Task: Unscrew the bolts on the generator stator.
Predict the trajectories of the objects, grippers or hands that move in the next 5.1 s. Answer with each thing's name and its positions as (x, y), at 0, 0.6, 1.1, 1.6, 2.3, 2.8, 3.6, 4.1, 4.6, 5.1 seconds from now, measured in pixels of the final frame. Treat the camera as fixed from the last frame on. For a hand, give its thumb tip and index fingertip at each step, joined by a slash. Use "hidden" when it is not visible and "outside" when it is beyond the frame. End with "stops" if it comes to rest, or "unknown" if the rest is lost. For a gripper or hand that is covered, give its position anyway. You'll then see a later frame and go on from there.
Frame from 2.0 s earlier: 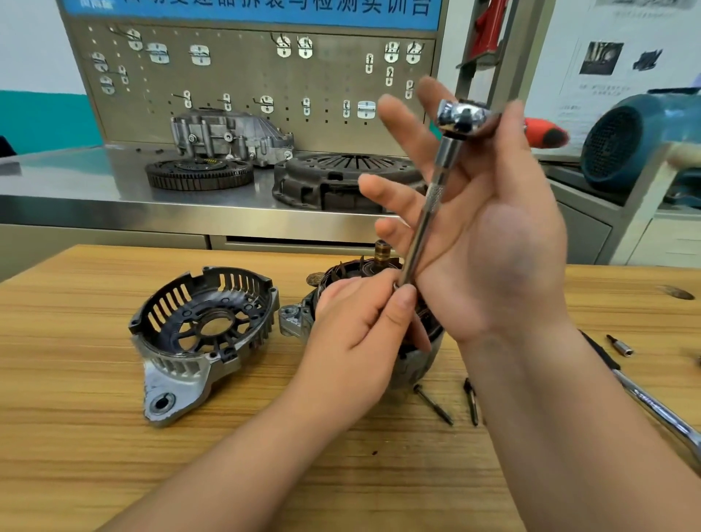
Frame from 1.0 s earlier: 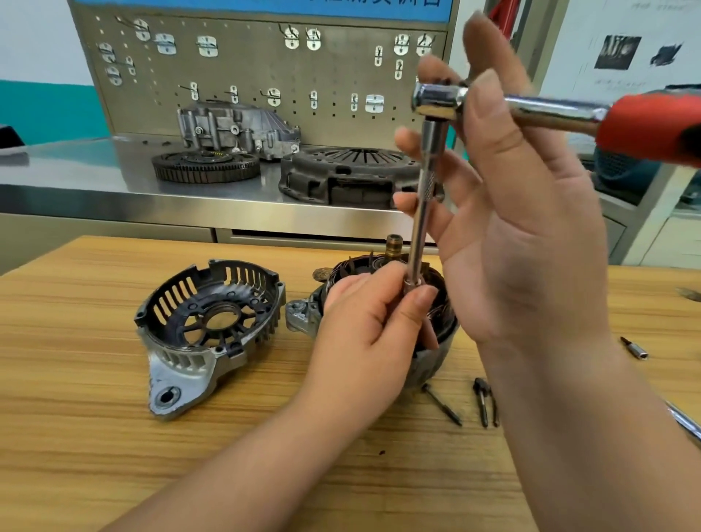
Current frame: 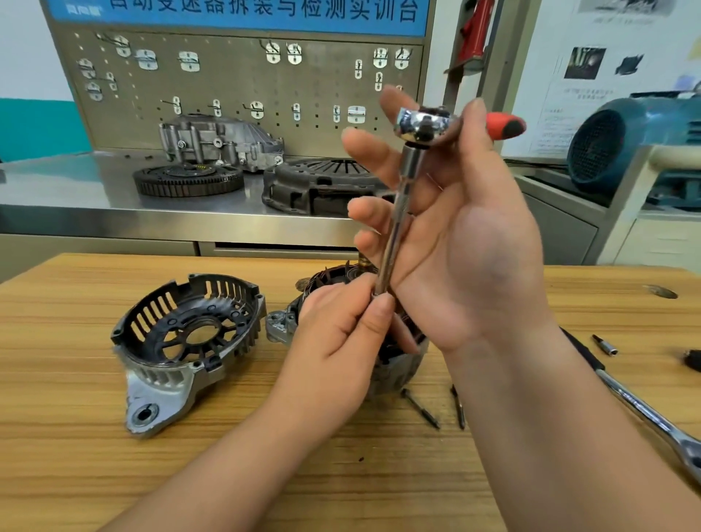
red-handled ratchet wrench with extension and socket: (425, 126) (431, 126) (400, 122) (399, 121) (386, 122) (382, 124) (396, 121) (391, 119) (422, 126) (413, 124)
left hand: (389, 288)/(410, 306) (385, 291)/(408, 318) (381, 286)/(408, 301) (389, 291)/(399, 320) (392, 289)/(403, 311) (382, 283)/(395, 311) (391, 292)/(392, 323) (386, 292)/(391, 328) (394, 292)/(398, 327) (386, 285)/(414, 299)
right hand: (462, 112)/(372, 104) (466, 111)/(365, 119) (438, 103)/(381, 83) (410, 127)/(406, 76) (399, 121)/(392, 63) (405, 105)/(384, 76) (384, 93)/(378, 49) (426, 92)/(384, 61) (453, 99)/(371, 82) (453, 103)/(360, 84)

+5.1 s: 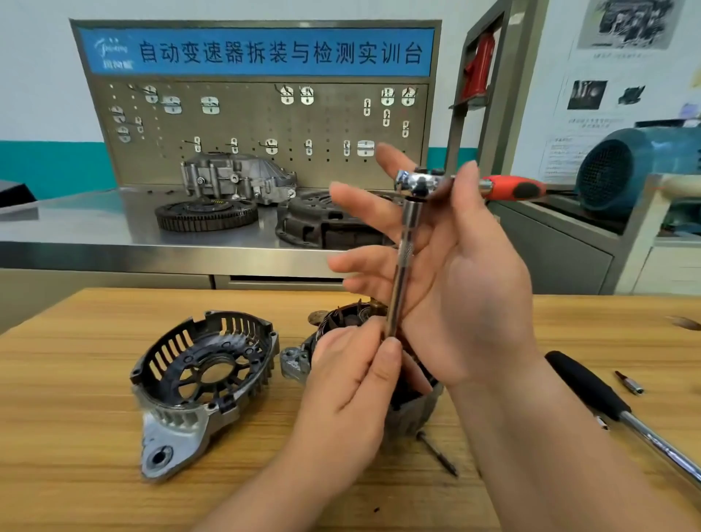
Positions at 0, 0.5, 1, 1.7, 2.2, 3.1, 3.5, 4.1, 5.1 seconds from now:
red-handled ratchet wrench with extension and socket: (421, 183) (400, 187) (406, 181) (397, 182) (396, 185) (376, 191) (433, 181) (441, 181) (412, 181)
left hand: (398, 334)/(426, 346) (397, 333)/(418, 354) (401, 334)/(412, 361) (400, 335)/(415, 361) (401, 337)/(429, 348) (407, 339)/(431, 336) (410, 337)/(448, 347) (410, 340)/(428, 365) (410, 345)/(425, 344)
right hand: (457, 166)/(370, 148) (426, 168)/(398, 117) (416, 176)/(392, 119) (404, 175)/(396, 109) (428, 164)/(367, 141) (400, 184)/(385, 136) (455, 168)/(398, 173) (459, 168)/(389, 171) (419, 182)/(409, 128)

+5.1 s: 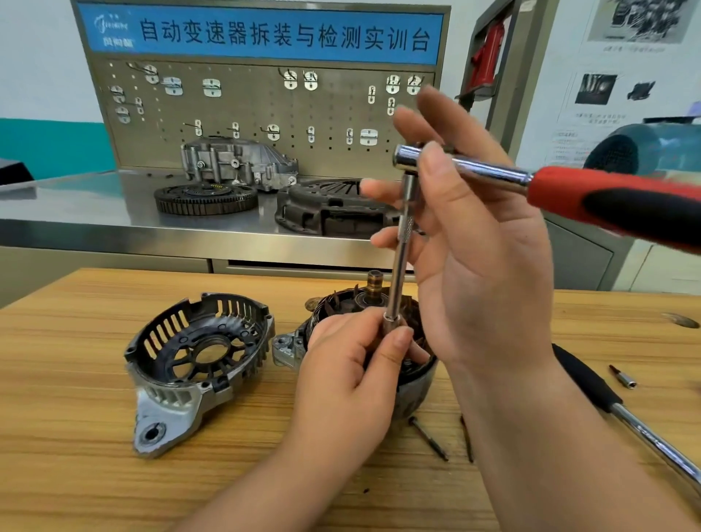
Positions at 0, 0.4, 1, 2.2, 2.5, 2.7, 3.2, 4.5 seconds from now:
red-handled ratchet wrench with extension and socket: (412, 158) (426, 157) (435, 160) (410, 160) (395, 159) (387, 161) (403, 159) (398, 161)
left hand: (405, 327)/(420, 327) (402, 329)/(405, 370) (400, 324)/(408, 358) (397, 316)/(406, 341) (398, 321)/(411, 333) (399, 317)/(409, 326) (408, 316)/(409, 334) (403, 319)/(410, 328)
right hand: (419, 156)/(410, 99) (453, 147)/(378, 152) (460, 147)/(379, 143) (453, 147)/(369, 144) (426, 147)/(380, 119) (421, 143)/(379, 109) (419, 152)/(399, 100) (421, 148)/(398, 81)

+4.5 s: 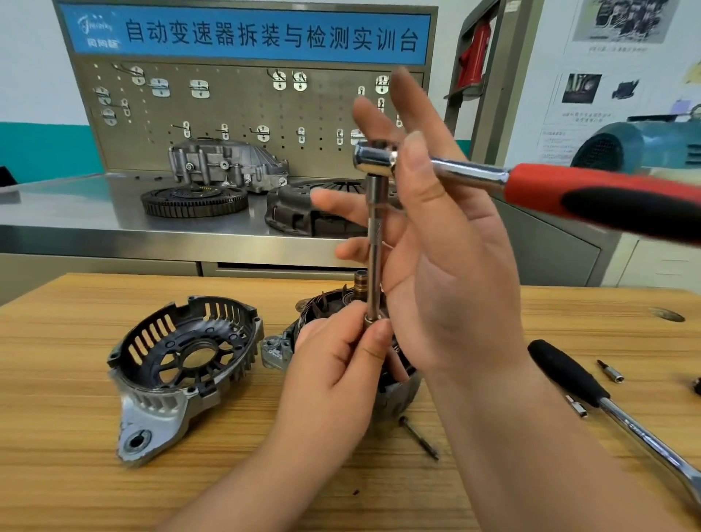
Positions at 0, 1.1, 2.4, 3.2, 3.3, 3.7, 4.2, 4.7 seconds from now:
red-handled ratchet wrench with extension and socket: (378, 159) (390, 157) (365, 161) (383, 158) (386, 158) (380, 157) (393, 158) (394, 160)
right hand: (399, 145)/(375, 78) (408, 145)/(390, 88) (384, 151)/(363, 108) (406, 145)/(384, 98) (420, 131)/(370, 109) (413, 138)/(350, 136) (426, 138)/(355, 136) (429, 134)/(362, 120)

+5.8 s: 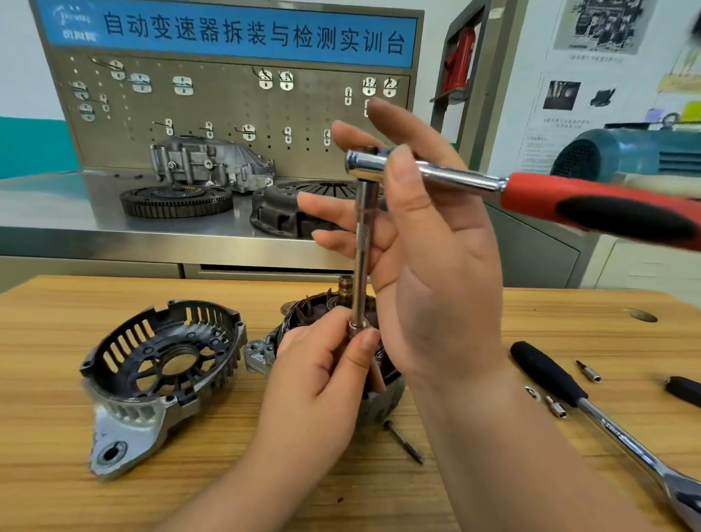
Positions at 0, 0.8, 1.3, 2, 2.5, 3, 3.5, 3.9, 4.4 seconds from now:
red-handled ratchet wrench with extension and socket: (369, 166) (376, 164) (363, 164) (393, 163) (382, 165) (377, 164) (385, 161) (393, 163) (397, 168)
left hand: (371, 331)/(378, 333) (376, 327)/(388, 336) (377, 328)/(384, 328) (369, 330)/(377, 340) (375, 328)/(380, 353) (369, 327)/(377, 358) (378, 328)/(387, 332) (381, 323)/(390, 329) (373, 327)/(380, 323)
right hand: (387, 158)/(364, 114) (405, 149)/(351, 133) (376, 159)/(351, 118) (426, 148)/(348, 160) (413, 155)/(357, 106) (402, 159)/(363, 124) (414, 158)/(329, 192) (427, 160)/(356, 127) (363, 160)/(360, 91)

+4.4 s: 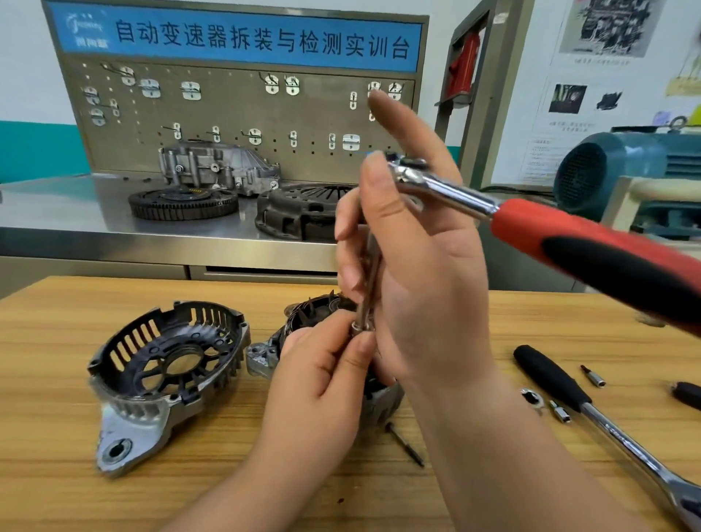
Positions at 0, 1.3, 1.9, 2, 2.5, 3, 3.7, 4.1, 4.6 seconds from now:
red-handled ratchet wrench with extension and socket: (396, 172) (368, 166) (365, 164) (369, 164) (352, 170) (389, 169) (377, 167) (277, 70) (238, 8)
left hand: (373, 328)/(380, 325) (375, 331)/(387, 326) (377, 328)/(385, 341) (379, 326)/(384, 344) (379, 326)/(386, 335) (381, 326)/(389, 338) (362, 311)/(387, 328) (304, 255)/(328, 290) (279, 234)/(303, 271)
right hand: (363, 164)/(360, 98) (377, 160)/(370, 94) (366, 168)/(360, 92) (373, 162)/(358, 104) (372, 162)/(342, 110) (425, 152)/(350, 128) (408, 141)/(304, 170) (339, 328)/(336, 344) (291, 368)/(348, 387)

